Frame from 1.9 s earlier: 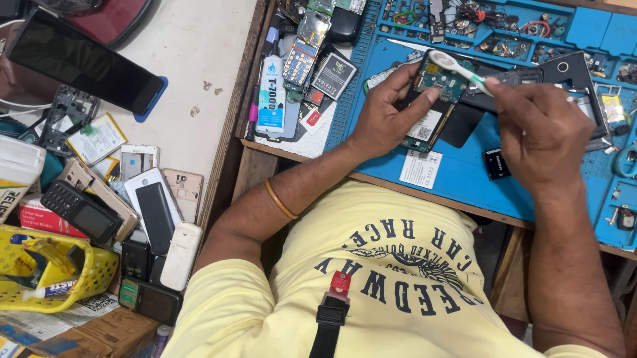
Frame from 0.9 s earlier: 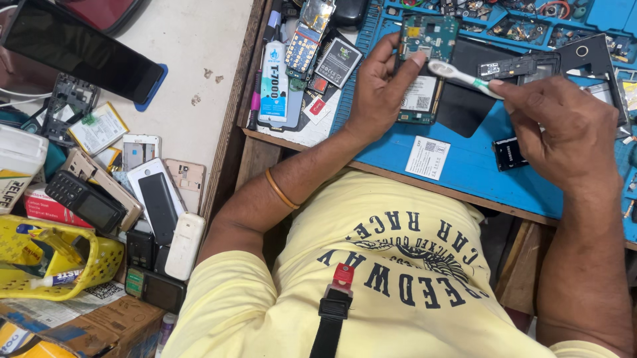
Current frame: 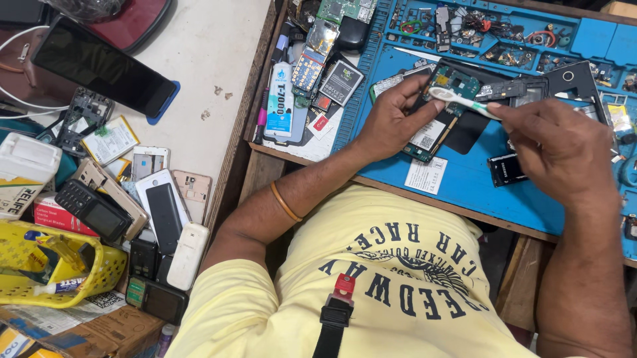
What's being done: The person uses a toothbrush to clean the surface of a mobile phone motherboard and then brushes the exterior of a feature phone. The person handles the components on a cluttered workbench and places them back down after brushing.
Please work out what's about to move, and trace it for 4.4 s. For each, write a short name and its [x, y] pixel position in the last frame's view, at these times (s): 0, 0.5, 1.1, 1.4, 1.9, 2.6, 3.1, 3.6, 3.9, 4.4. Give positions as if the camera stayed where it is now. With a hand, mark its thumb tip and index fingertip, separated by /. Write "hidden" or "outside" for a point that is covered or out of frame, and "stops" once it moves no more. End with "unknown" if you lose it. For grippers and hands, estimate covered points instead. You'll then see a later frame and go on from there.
white and green toothbrush: [479, 106] [467, 90] [478, 88] [500, 84] [499, 88] [488, 97] [476, 105] [480, 93] [494, 89] [481, 96]
opened smartphone with exposed green motherboard: [441, 111] [443, 114] [440, 107] [435, 102] [426, 98] [433, 105] [443, 114] [445, 121] [437, 109] [426, 91]
left hand: [439, 106]/[446, 84] [442, 107]/[447, 86] [438, 100]/[441, 77] [434, 97]/[438, 76] [423, 86]/[426, 70] [431, 95]/[436, 77] [441, 111]/[447, 92] [449, 114]/[452, 99] [438, 100]/[444, 78] [422, 84]/[428, 67]
right hand: [514, 125]/[494, 106] [499, 113]/[482, 93] [515, 107]/[500, 95] [530, 105]/[512, 87] [521, 110]/[505, 96] [516, 115]/[503, 100] [516, 125]/[494, 108] [514, 109]/[495, 95] [524, 108]/[507, 92] [512, 114]/[496, 96]

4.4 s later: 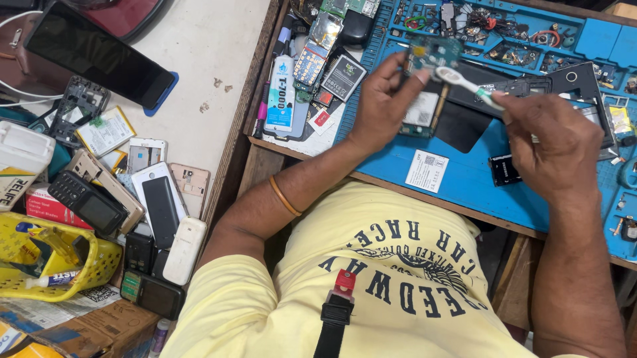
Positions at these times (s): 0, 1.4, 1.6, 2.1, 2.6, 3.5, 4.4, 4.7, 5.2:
white and green toothbrush: [483, 93] [545, 63] [508, 78] [490, 105] [456, 131] [485, 99] [493, 92] [493, 91] [475, 97]
opened smartphone with exposed green motherboard: [427, 87] [431, 87] [430, 88] [419, 74] [417, 77] [445, 106] [433, 92] [430, 88] [440, 102]
left hand: [424, 80]/[429, 63] [425, 79]/[430, 59] [422, 78]/[428, 62] [410, 65]/[410, 49] [413, 67]/[413, 47] [441, 100]/[450, 71] [429, 86]/[433, 63] [424, 80]/[430, 62] [439, 97]/[444, 69]
right hand: [513, 112]/[498, 94] [561, 103]/[552, 81] [539, 106]/[528, 91] [522, 121]/[510, 107] [498, 145]/[481, 132] [523, 116]/[510, 105] [521, 111]/[516, 94] [516, 110]/[512, 93] [503, 114]/[497, 101]

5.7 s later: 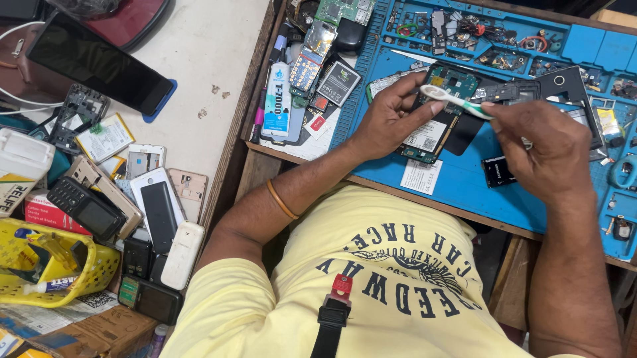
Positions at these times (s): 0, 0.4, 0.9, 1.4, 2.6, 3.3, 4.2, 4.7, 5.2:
white and green toothbrush: [470, 105] [479, 104] [487, 101] [472, 103] [477, 96] [481, 108] [463, 110] [468, 115] [560, 73]
opened smartphone with exposed green motherboard: [438, 112] [432, 106] [429, 100] [440, 116] [423, 96] [436, 97] [438, 131] [429, 171] [466, 113]
left hand: [435, 109]/[442, 83] [431, 100]/[437, 77] [427, 95]/[432, 73] [437, 112]/[444, 91] [418, 88]/[422, 69] [426, 86]/[432, 72] [433, 118]/[440, 104] [439, 161]/[449, 155] [432, 130]/[444, 118]
right hand: [496, 123]/[490, 108] [506, 122]/[499, 105] [513, 118]/[505, 102] [494, 116]/[485, 101] [503, 115]/[495, 100] [505, 127]/[504, 112] [464, 144]/[496, 85] [463, 152]/[460, 139] [507, 118]/[516, 118]

